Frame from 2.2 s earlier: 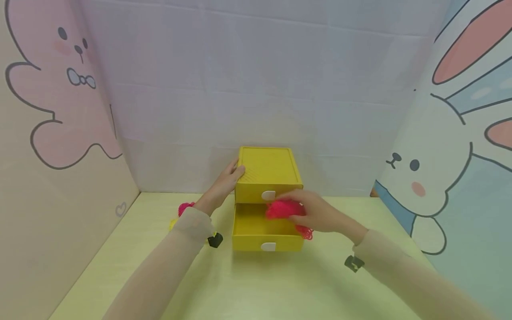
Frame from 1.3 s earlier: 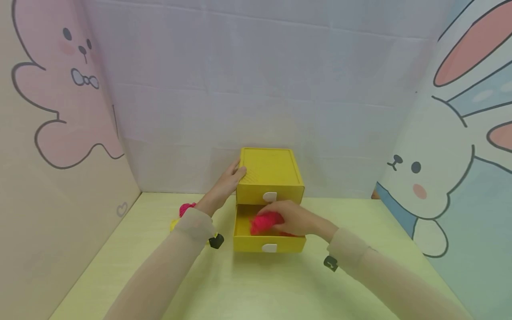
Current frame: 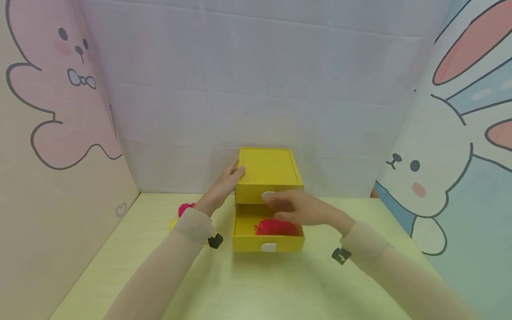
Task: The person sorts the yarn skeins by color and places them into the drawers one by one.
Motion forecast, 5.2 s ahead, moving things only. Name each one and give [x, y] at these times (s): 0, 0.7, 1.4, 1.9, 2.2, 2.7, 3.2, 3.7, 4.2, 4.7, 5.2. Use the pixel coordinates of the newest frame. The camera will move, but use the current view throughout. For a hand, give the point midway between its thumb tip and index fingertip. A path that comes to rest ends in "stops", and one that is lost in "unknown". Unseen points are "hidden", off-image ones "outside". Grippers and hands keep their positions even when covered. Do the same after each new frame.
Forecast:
magenta yarn ball: [186, 209] [186, 209] [186, 209] [186, 209] [186, 209] [186, 209] [186, 209] [192, 210] [194, 211] [200, 199] [214, 203]
left hand: [241, 161] [240, 161] [240, 161] [239, 161] [238, 161] [218, 175] [200, 199] [192, 209] [195, 211] [202, 201] [216, 204]
right hand: [268, 211] [298, 161] [293, 167] stops

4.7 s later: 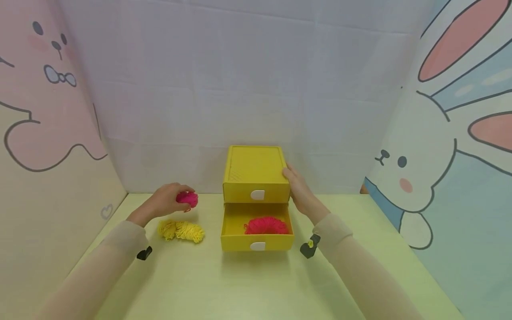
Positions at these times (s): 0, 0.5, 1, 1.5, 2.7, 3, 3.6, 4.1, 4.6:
magenta yarn ball: [187, 199] [201, 203] [226, 214] [240, 221] stops
left hand: [191, 201] [205, 204] [230, 216] [242, 224] [246, 227] [243, 220] [251, 229] [258, 252] [258, 253]

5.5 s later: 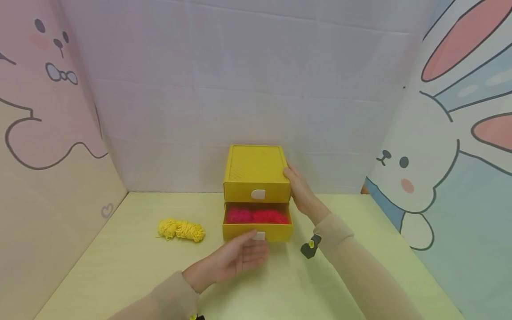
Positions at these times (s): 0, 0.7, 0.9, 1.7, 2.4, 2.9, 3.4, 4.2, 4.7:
yellow drawer with white handle: [258, 227] [257, 216] [257, 213] stops
left hand: [260, 237] [259, 220] [259, 218] [260, 215] [260, 223] [256, 230] [258, 230] stops

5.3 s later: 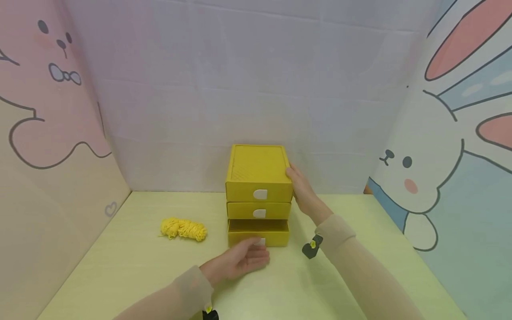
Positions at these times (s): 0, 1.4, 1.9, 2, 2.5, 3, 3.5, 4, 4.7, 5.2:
yellow drawer with white handle: [258, 235] [258, 244] stops
left hand: [261, 244] [261, 263] [261, 266] [261, 267] [244, 270] [215, 260] [194, 230] [189, 231] [193, 233] [196, 229]

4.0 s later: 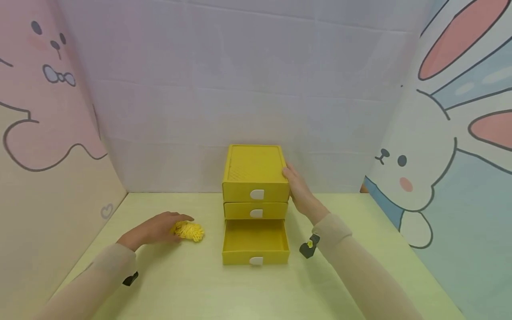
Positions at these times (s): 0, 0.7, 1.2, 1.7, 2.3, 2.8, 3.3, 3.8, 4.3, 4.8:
long yellow yarn skein: [189, 231] [191, 231] [193, 229] [205, 221] [238, 231] [258, 237] [269, 239] stops
left hand: [187, 231] [190, 233] [193, 230] [207, 223] [236, 232] [257, 239] [268, 242] [270, 243] [268, 244] [258, 238]

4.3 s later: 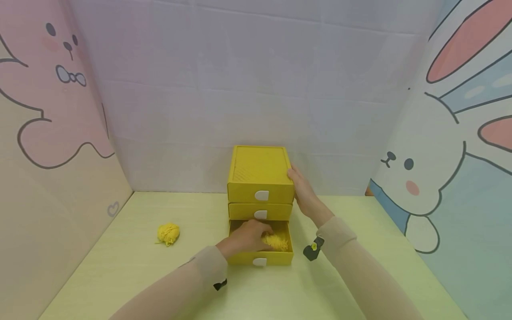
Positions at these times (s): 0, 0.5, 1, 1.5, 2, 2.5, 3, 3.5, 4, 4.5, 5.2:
round yellow yarn ball: [168, 234] [168, 234] [168, 234] [168, 234] [168, 234] [168, 234] [171, 233] [172, 235] [187, 233] [208, 229] [234, 232]
left hand: [272, 244] [263, 239] [245, 228] [218, 228] [190, 225] [176, 230] [172, 235] [173, 237] [190, 234] [209, 230] [235, 233]

